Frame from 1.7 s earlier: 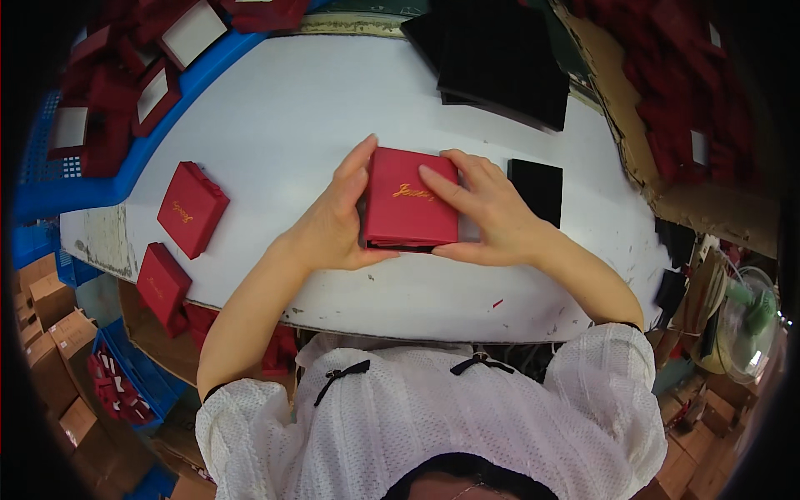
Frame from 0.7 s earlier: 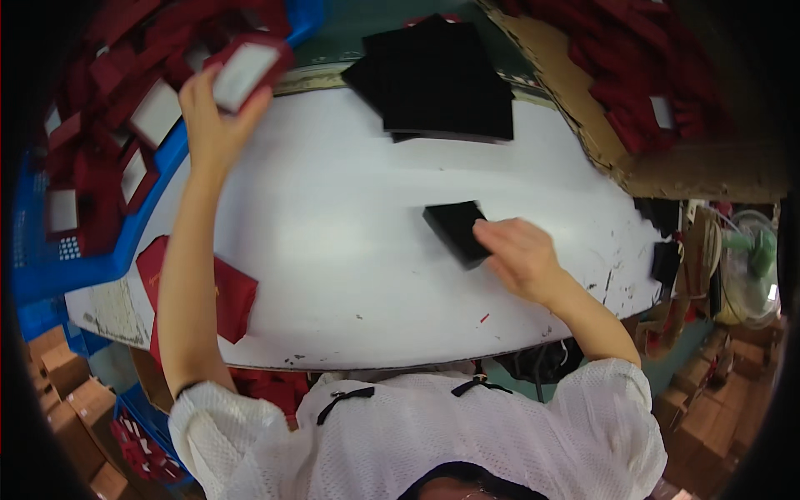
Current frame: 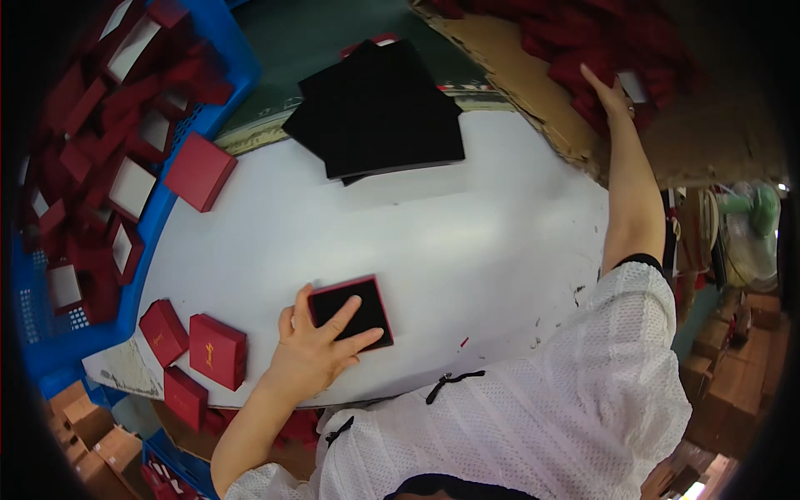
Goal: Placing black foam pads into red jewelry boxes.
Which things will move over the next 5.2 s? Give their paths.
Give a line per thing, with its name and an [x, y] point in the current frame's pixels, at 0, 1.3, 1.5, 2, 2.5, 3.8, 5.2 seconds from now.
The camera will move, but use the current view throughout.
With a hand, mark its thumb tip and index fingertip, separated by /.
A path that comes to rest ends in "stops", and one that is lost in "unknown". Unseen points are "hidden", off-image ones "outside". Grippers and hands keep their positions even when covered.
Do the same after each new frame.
red box lid with gold lettering: hidden [359, 294] [240, 317] [196, 326] stops
red box base with white interior: [200, 171] [200, 171] [200, 171] [218, 171] [360, 280] [361, 291] [375, 287]
black foam pad: hidden hidden hidden [412, 261] [359, 279] [362, 292] hidden
left hand: [350, 356]/[374, 333] [350, 332]/[339, 270] [271, 360]/[216, 298] [238, 180]/[197, 126] [364, 315]/[328, 253] [377, 327]/[348, 266] [381, 328]/[358, 275]
right hand: [581, 73]/[620, 70] [392, 302]/[362, 250] [372, 165]/[366, 120] [448, 269]/[423, 256] [396, 296]/[369, 292] [389, 289]/[381, 289] [458, 259]/[442, 196]

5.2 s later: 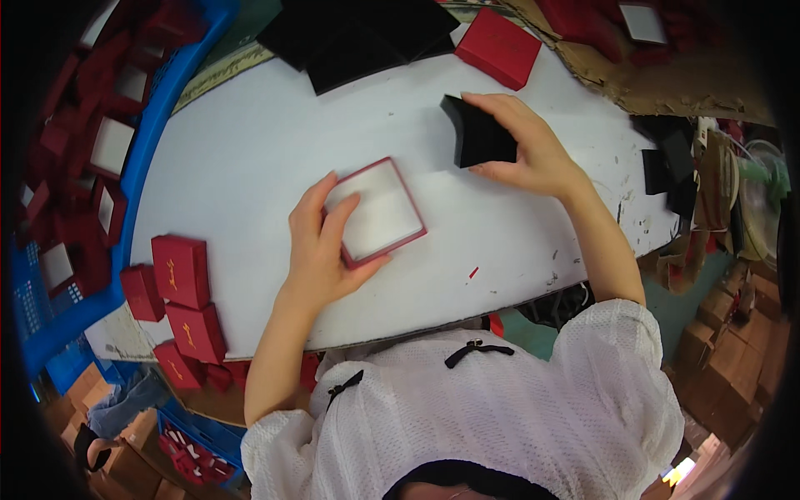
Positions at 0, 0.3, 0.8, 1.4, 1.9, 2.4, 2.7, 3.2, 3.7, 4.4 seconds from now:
red box base with white interior: [378, 210] [398, 211] [401, 201] [400, 198] [401, 201] [404, 205] [404, 200] [389, 203] hidden hidden
black foam pad: [479, 132] [396, 206] [403, 198] [402, 197] [405, 198] [409, 203] [408, 197] [391, 201] hidden hidden
red box lid with gold lettering: [498, 49] [498, 49] [498, 49] [498, 49] [498, 49] [498, 49] [498, 49] [519, 68] [380, 211] [142, 305]
left hand: [385, 258]/[357, 195] [418, 241]/[358, 152] [408, 244]/[393, 161] [410, 241]/[392, 164] [411, 241]/[390, 164] [414, 241]/[386, 162] [413, 240]/[388, 163] [393, 259]/[394, 184] [371, 253]/[367, 173] [132, 226]/[118, 220]
right hand: [474, 180]/[455, 106] [409, 251]/[378, 191] [437, 216]/[424, 202] [419, 188]/[424, 155] [422, 170]/[424, 164] [432, 171]/[429, 165] [442, 168]/[440, 167] [492, 114]/[528, 60] [399, 261]/[371, 206] [343, 34]/[319, 26]

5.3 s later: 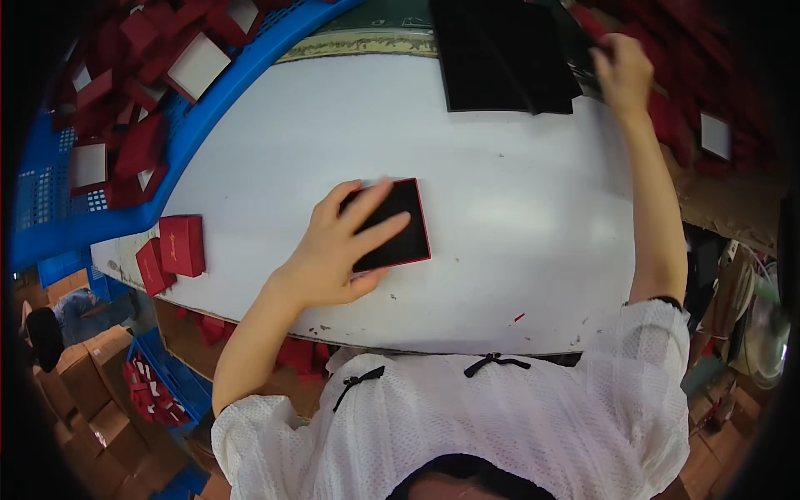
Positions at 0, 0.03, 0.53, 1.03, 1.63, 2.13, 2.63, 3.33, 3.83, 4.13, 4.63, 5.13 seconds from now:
red box lid with gold lettering: [590, 25] [602, 25] [433, 219] [218, 245] [218, 245] [218, 245] [218, 245] [218, 245] [218, 245] hidden hidden hidden
red box base with white interior: [198, 66] [198, 66] [198, 66] [198, 66] [198, 66] [319, 134] [427, 214] hidden hidden hidden hidden hidden
black foam pad: hidden hidden hidden hidden [468, 215] [510, 150] [411, 206] hidden hidden hidden hidden hidden
black foam pad: hidden hidden hidden hidden [547, 207] [547, 207] [547, 207] [547, 207] [535, 200] [474, 227] [408, 220] [379, 217]
red box lid with gold lettering: hidden hidden hidden hidden hidden hidden hidden [460, 227] [235, 239] [192, 294] stops
red box base with white interior: hidden hidden hidden hidden hidden hidden hidden hidden [140, 188] [139, 188] [361, 216] [382, 222]
black foam sheet: hidden hidden hidden [491, 57] [491, 57] [491, 57] [491, 57] [491, 57] [491, 57] [491, 57] [491, 57] [422, 42]
left hand: [380, 268]/[406, 225] [380, 266]/[400, 217] [421, 252]/[428, 179] [239, 149]/[208, 88] [231, 95]/[225, 88] [296, 162]/[282, 158] [409, 260]/[436, 223] [434, 254]/[440, 165] [268, 255]/[238, 194] [164, 212]/[136, 188] [380, 254]/[353, 194] [377, 270]/[403, 247]
right hand: [599, 46]/[605, 38] [606, 47]/[613, 41] [434, 191]/[440, 164] [509, 57]/[522, 13] [517, 238]/[483, 215] [528, 209]/[514, 170] [541, 169]/[544, 144] [458, 267]/[450, 196] [540, 234]/[541, 162] [499, 257]/[487, 190] [440, 244]/[418, 227] [479, 105]/[485, 71]

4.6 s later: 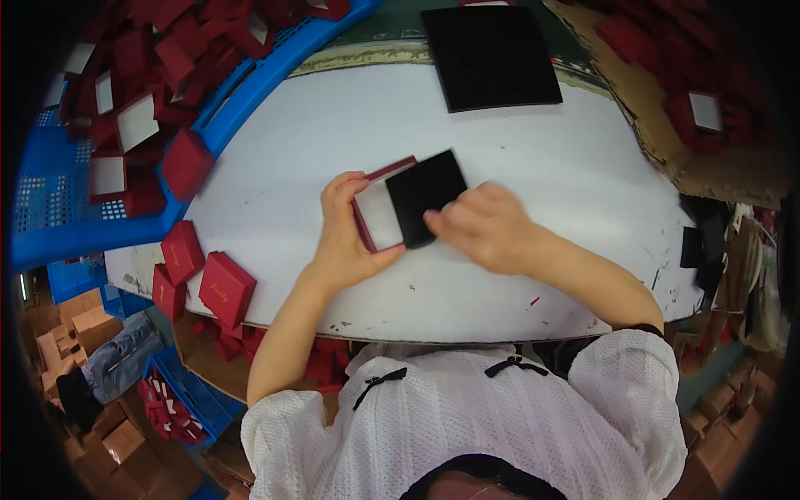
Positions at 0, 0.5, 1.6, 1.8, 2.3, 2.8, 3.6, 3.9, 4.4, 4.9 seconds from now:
black foam pad: [428, 197] [400, 206] hidden hidden hidden hidden hidden hidden hidden hidden
red box base with white interior: [382, 209] [401, 216] hidden hidden hidden hidden hidden hidden hidden hidden
red box lid with gold lettering: hidden [492, 18] [410, 239] [260, 263] [226, 293] stops
red box base with white interior: [186, 164] [186, 164] [186, 164] [186, 164] [235, 173] [393, 238] [399, 265] [413, 250] [424, 253] [439, 257]
black foam pad: hidden hidden hidden hidden hidden hidden [472, 220] [430, 215] [425, 250] [440, 254]
black foam sheet: [491, 57] [427, 54] [430, 93] [437, 92] [433, 85] [445, 95] [410, 89] stops
red box lid with gold lettering: hidden hidden hidden hidden hidden hidden hidden hidden [626, 33] [574, 41]
left hand: [400, 251]/[374, 193] [398, 266]/[422, 242] [394, 278]/[393, 207] [281, 299]/[234, 244] [261, 196]/[211, 136] [397, 126]/[418, 87] [384, 305]/[385, 233] [418, 283]/[375, 203] [421, 294]/[447, 278] [424, 297]/[462, 255]
right hand: [456, 235]/[435, 219] [483, 108]/[486, 77] [462, 194]/[440, 174] [500, 127]/[455, 103] [478, 137]/[452, 132] [471, 165]/[445, 154] [509, 222]/[480, 222] [469, 238]/[447, 230] [608, 57]/[623, 39] [578, 78]/[597, 35]

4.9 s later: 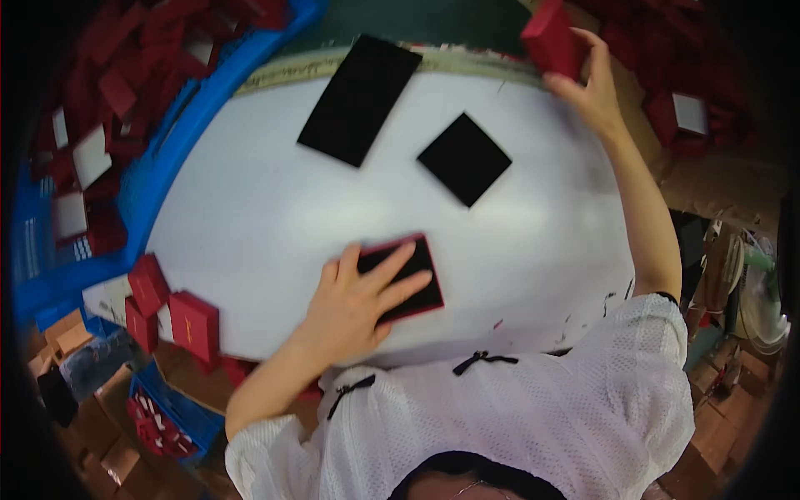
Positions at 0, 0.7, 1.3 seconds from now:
black foam pad: [464, 159] [464, 159] [440, 174]
red box lid with gold lettering: [552, 40] [390, 254] [191, 331]
left hand: [385, 321]/[422, 279] [363, 304]/[362, 236] [94, 211]/[90, 246]
right hand: [554, 80]/[580, 32] [402, 310]/[367, 264] [450, 209]/[451, 154]

